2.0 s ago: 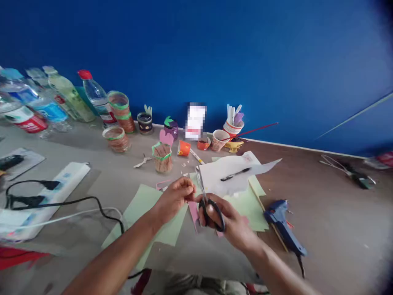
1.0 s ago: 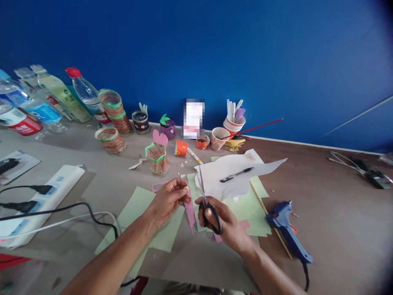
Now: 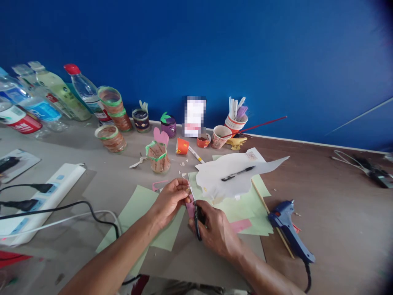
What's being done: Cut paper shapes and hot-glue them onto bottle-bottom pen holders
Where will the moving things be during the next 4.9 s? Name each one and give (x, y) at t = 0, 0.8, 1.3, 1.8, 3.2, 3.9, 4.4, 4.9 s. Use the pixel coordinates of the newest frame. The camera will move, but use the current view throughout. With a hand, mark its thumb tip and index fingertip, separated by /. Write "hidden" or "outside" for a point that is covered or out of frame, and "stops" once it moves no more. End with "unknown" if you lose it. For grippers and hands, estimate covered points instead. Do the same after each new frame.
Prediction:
black-handled scissors: (195, 205) (195, 206) (195, 206) (195, 206) (196, 207) (201, 204) stops
right hand: (195, 220)/(191, 210) (195, 218)/(192, 213) (196, 218)/(195, 219) (198, 217)/(195, 218) (195, 219)/(195, 218) (197, 214)/(196, 211) stops

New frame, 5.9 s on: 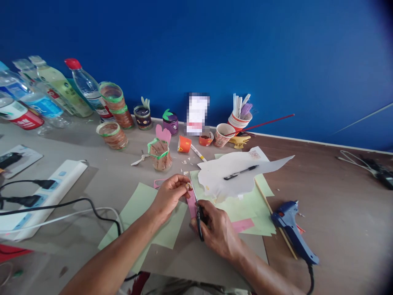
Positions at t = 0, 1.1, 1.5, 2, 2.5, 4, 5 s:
black-handled scissors: (197, 205) (199, 206) (199, 206) (203, 203) (201, 206) (208, 201) (201, 204)
right hand: (196, 220)/(194, 208) (196, 217)/(200, 221) (196, 218)/(196, 219) (202, 210)/(199, 210) (196, 217)/(197, 215) (210, 207)/(200, 206) (200, 216)/(197, 208)

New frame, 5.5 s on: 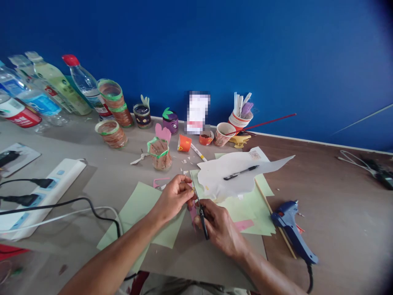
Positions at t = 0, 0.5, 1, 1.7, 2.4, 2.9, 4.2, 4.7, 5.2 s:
left hand: (197, 190)/(191, 185) (197, 189)/(191, 184) (196, 188)/(194, 185) (199, 191)/(195, 191) (196, 189)/(193, 192) stops

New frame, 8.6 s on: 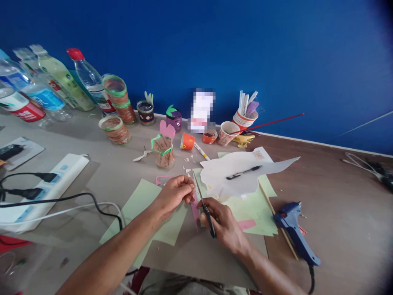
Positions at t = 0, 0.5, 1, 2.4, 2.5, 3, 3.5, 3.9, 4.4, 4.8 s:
left hand: (195, 188)/(194, 186) (196, 190)/(194, 190) (196, 189)/(195, 190) (193, 181)/(192, 175) (195, 181)/(194, 179) (193, 185)/(196, 184) (193, 186)/(196, 185) (192, 189)/(198, 188) (199, 185)/(196, 182) (199, 187)/(194, 186)

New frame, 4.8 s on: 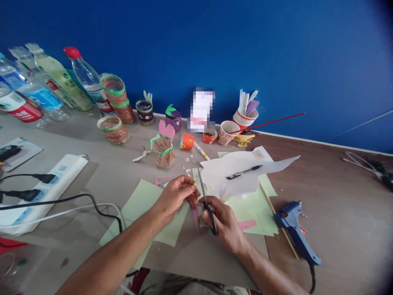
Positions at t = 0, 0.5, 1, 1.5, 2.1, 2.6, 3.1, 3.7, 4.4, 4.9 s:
black-handled scissors: (205, 201) (212, 202) (246, 191) (239, 190) (240, 191) (233, 194) (211, 200) (208, 202) (202, 205) (203, 204)
small pale yellow paper piece: (195, 185) (193, 185) (198, 186) (197, 185) (196, 186) (194, 182) (192, 178) (194, 184) stops
left hand: (199, 187)/(194, 186) (196, 186)/(194, 185) (195, 189)/(201, 187) (192, 188)/(199, 187) (193, 186)/(198, 186) (193, 187)/(194, 193) (194, 180)/(191, 176) (195, 187)/(192, 175) stops
right hand: (201, 209)/(199, 206) (210, 210)/(203, 204) (265, 204)/(235, 201) (257, 206)/(228, 199) (258, 206)/(228, 199) (249, 208)/(221, 201) (207, 209)/(204, 205) (205, 214)/(203, 209) (203, 220)/(200, 213) (203, 218)/(202, 215)

